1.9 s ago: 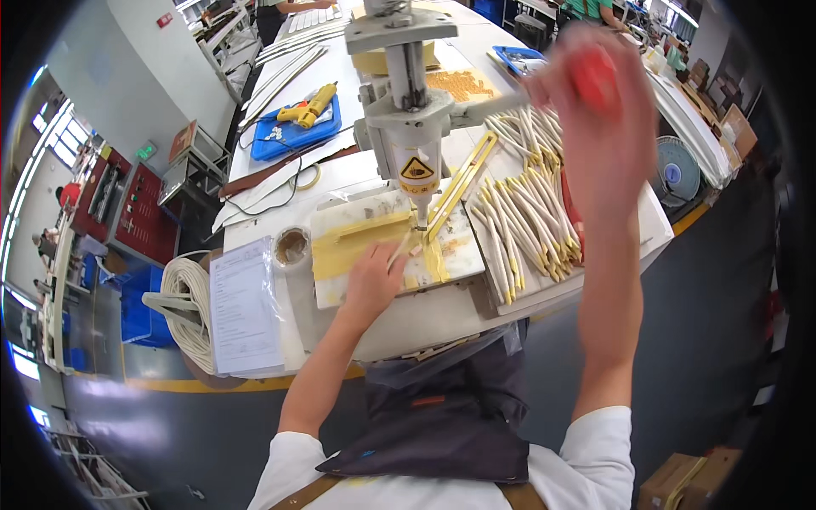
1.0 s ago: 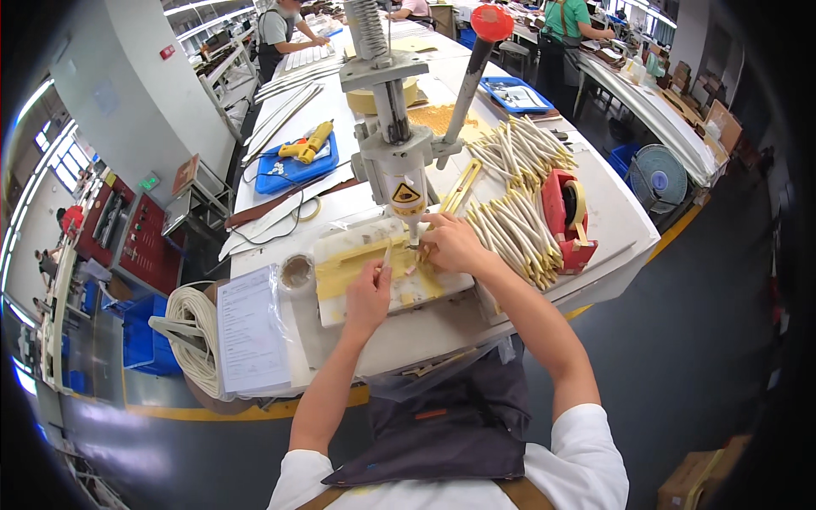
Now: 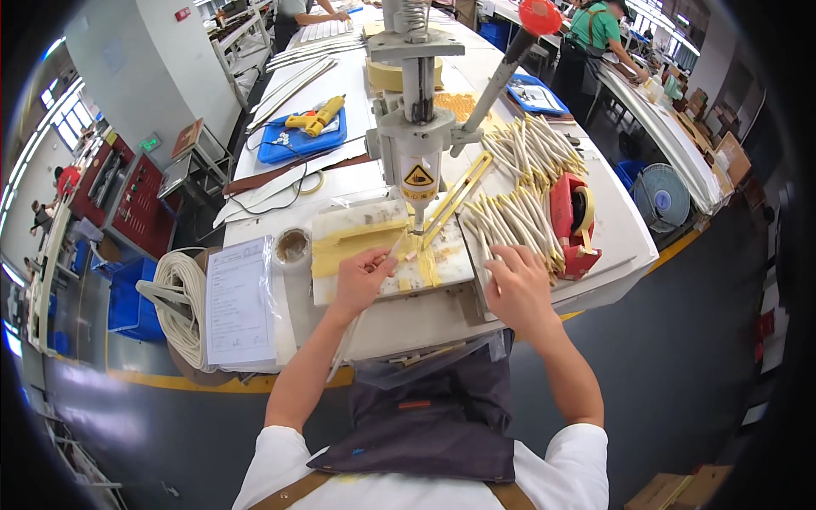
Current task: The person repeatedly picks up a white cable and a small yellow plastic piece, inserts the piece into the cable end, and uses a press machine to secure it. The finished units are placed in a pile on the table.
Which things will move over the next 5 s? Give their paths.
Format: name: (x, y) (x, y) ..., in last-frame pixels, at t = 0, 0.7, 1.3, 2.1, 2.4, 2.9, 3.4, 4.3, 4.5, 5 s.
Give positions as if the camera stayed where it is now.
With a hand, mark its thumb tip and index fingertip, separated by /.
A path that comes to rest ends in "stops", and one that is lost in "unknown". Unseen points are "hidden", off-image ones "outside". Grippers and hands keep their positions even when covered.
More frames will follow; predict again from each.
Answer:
long white cable: (385, 256) (364, 315) (340, 278) (346, 275) (352, 292) (481, 330) (476, 300) (484, 340) (491, 345) (496, 361)
small strip of yellow tape: hidden hidden hidden hidden (584, 240) (585, 248) (584, 261) (467, 349) (474, 355) (481, 364)
left hand: (394, 261)/(392, 250) (340, 330)/(338, 322) (303, 293)/(302, 285) (306, 289)/(304, 284) (322, 326)/(327, 326) (431, 365)/(440, 366) (436, 334)/(444, 335) (462, 357)/(466, 349) (463, 353)/(469, 355) (479, 378)/(470, 372)
right hand: (494, 278)/(491, 268) (427, 300)/(430, 293) (414, 275)/(416, 268) (477, 268)/(484, 238) (594, 244)/(593, 252) (594, 241)/(585, 244) (586, 271)/(579, 280) (472, 352)/(484, 354) (473, 362)/(483, 357) (491, 356)/(483, 348)

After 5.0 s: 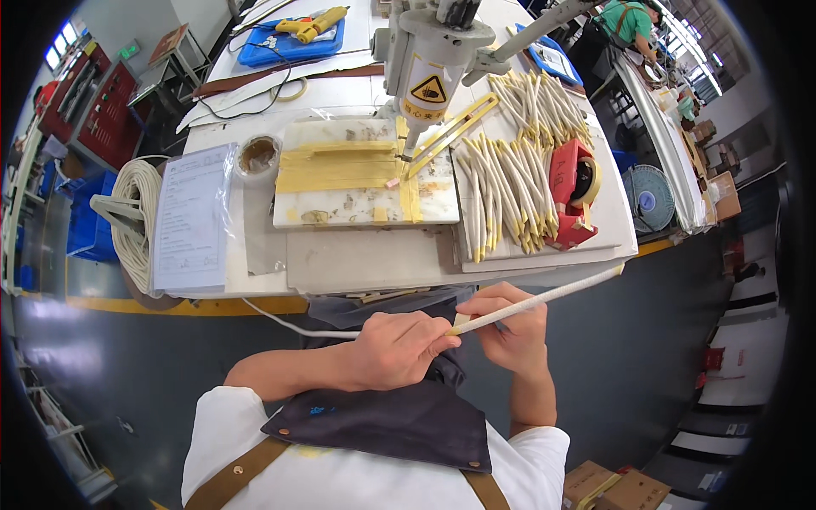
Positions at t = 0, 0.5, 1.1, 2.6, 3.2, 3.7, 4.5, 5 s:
long white cable: (477, 323) (477, 323) (459, 314) (455, 308) (376, 253) (372, 203) (368, 284) (357, 323)
small strip of yellow tape: (459, 323) (457, 328) (439, 317) (438, 315) (396, 235) (395, 190) (385, 256) (380, 255)
left hand: (456, 339)/(446, 330) (450, 337)/(446, 367) (425, 328)/(430, 306) (421, 310)/(423, 341) (356, 267)/(361, 274) (359, 219)/(361, 211) (358, 246)/(381, 252) (387, 265)/(382, 254)
right hand: (470, 314)/(464, 305) (453, 321)/(469, 264) (443, 329)/(444, 314) (460, 321)/(460, 320) (457, 182)/(452, 163) (437, 158)/(448, 151) (375, 289)/(378, 281) (367, 297)/(372, 289)

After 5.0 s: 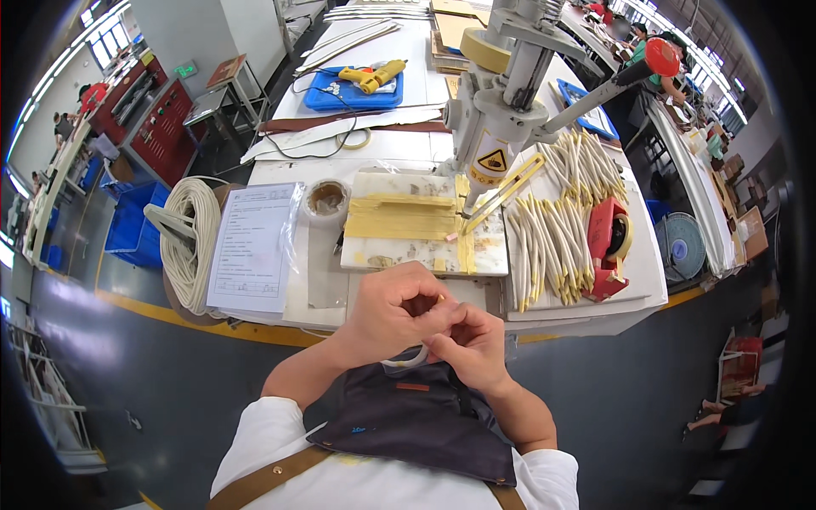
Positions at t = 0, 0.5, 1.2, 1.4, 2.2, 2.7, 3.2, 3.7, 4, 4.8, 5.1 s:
press lever with red knob: (599, 94) (599, 94) (599, 94) (599, 94) (599, 94) (599, 94) (599, 94) (599, 94) (602, 111) (599, 90) (594, 95)
long white cable: (418, 357) (443, 309) (435, 240) (432, 241) (436, 242) (440, 238) (446, 236) (446, 234) (441, 237) (424, 228) (419, 245)
small strip of yellow tape: (444, 300) (416, 326) (454, 233) (452, 233) (455, 232) (457, 230) (461, 229) (464, 225) (455, 231) hidden hidden
left hand: (451, 309)/(447, 299) (405, 329)/(415, 340) (420, 251)/(420, 248) (417, 253)/(420, 246) (422, 257)/(420, 252) (428, 250)/(430, 245) (431, 253)/(435, 245) (427, 252)/(433, 243) (427, 252)/(433, 245) (418, 239)/(417, 228) (413, 258)/(413, 249)
right hand: (427, 336)/(433, 329) (504, 264)/(499, 255) (486, 207)/(498, 198) (482, 213)/(485, 212) (479, 215)/(488, 214) (478, 215)/(487, 210) (478, 215)/(488, 210) (688, 83)/(649, 54) (690, 75)/(664, 81) (662, 36)/(615, 25) (503, 223)/(500, 209)

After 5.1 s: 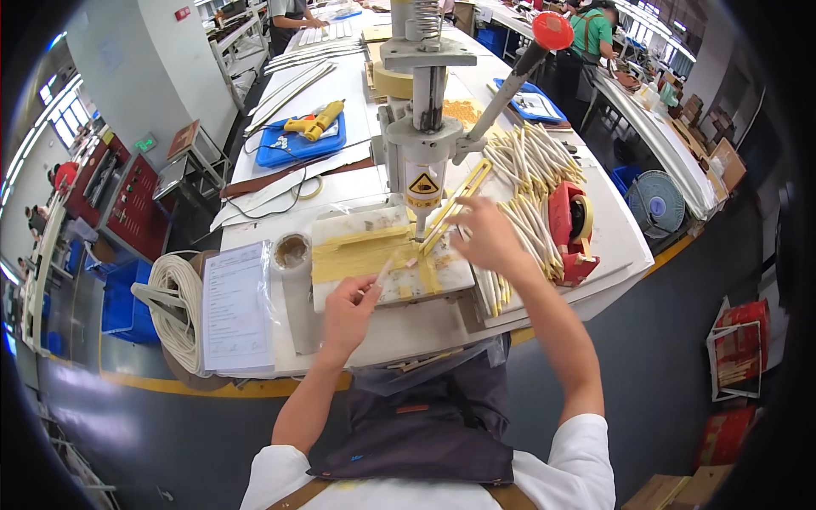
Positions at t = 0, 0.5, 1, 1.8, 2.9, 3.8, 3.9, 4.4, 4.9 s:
long white cable: (381, 277) (367, 293) (404, 356) (425, 335) (333, 283) (338, 281) (342, 280) (394, 366) (467, 319)
short white cable piece with yellow tips: (449, 208) (447, 207) (449, 326) (518, 242) hidden hidden hidden hidden hidden
left hand: (378, 290)/(377, 281) (369, 301)/(371, 296) (432, 369)/(440, 365) (415, 341)/(427, 342) (295, 295)/(295, 291) (307, 294)/(307, 286) (305, 292)/(305, 287) (384, 370)/(392, 370) (426, 357)/(435, 356)
right hand: (454, 236)/(450, 223) (438, 247)/(432, 244) (454, 279)/(452, 264) (506, 201)/(512, 189) (410, 279)/(409, 273) (413, 278)/(413, 270) (416, 284)/(415, 267) (581, 245)/(578, 257) (595, 263)/(582, 265)

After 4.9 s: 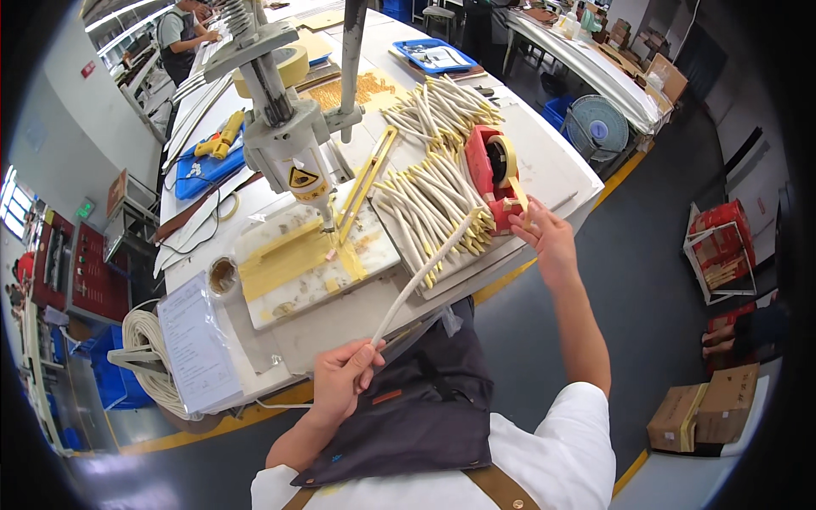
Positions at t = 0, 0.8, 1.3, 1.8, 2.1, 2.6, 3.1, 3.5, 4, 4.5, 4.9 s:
long white cable: (402, 298) (403, 327) (403, 328) (415, 348) (422, 353) (421, 351) (418, 344) (424, 353) (401, 332) (339, 326) (328, 277)
small strip of yellow tape: (519, 194) (403, 345) (391, 340) (397, 363) (399, 368) (408, 363) (405, 359) (408, 366) (387, 344) (352, 302) (339, 256)
left hand: (369, 348)/(380, 344) (388, 348)/(394, 334) (385, 352)/(389, 335) (387, 355)/(395, 354) (407, 373)/(393, 365) (400, 371)/(414, 396) (386, 369)/(385, 351) (399, 367)/(408, 382) (383, 353)/(377, 344) (341, 338)/(333, 321) (323, 293)/(319, 286)
right hand: (533, 205)/(520, 209) (404, 353)/(411, 350) (396, 344)/(406, 345) (403, 362)/(407, 353) (414, 357)/(406, 351) (409, 346)/(397, 307) (417, 368)/(402, 347) (407, 374)/(407, 358) (388, 352)/(381, 340) (377, 236)/(372, 254) (355, 212)/(362, 214)

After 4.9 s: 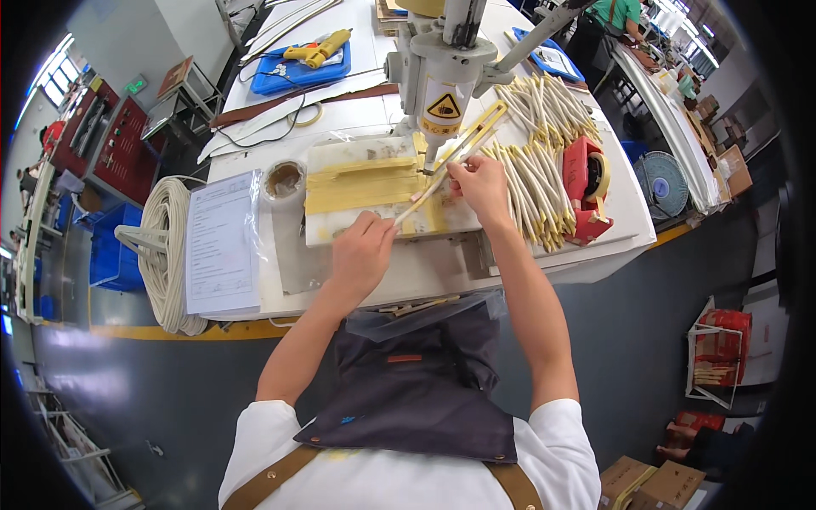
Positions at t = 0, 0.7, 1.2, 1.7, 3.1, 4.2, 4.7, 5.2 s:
press lever with red knob: (535, 37) (535, 37) (535, 37) (535, 37) (536, 135) (550, 26) stops
long white cable: (400, 218) (404, 200) (408, 198) (417, 195) (409, 200) (388, 186) (377, 204) (392, 259)
short white cable piece with yellow tips: hidden hidden hidden hidden hidden (459, 144) (459, 157) (521, 237)
small strip of yellow tape: (420, 201) (423, 187) (426, 186) (432, 185) (425, 190) hidden hidden hidden
left hand: (393, 231)/(391, 224) (389, 216)/(395, 205) (388, 220)/(398, 203) (395, 218)/(406, 200) (395, 218)/(404, 204) (388, 196)/(382, 195) (378, 213)/(381, 213) (385, 271)/(395, 267)
right hand: (449, 166)/(452, 171) (448, 159)/(453, 167) (447, 163)/(457, 162) (454, 163)/(461, 164) (615, 233)/(579, 231) (446, 188)/(433, 181) (447, 207)/(441, 200) (540, 171)/(532, 158)

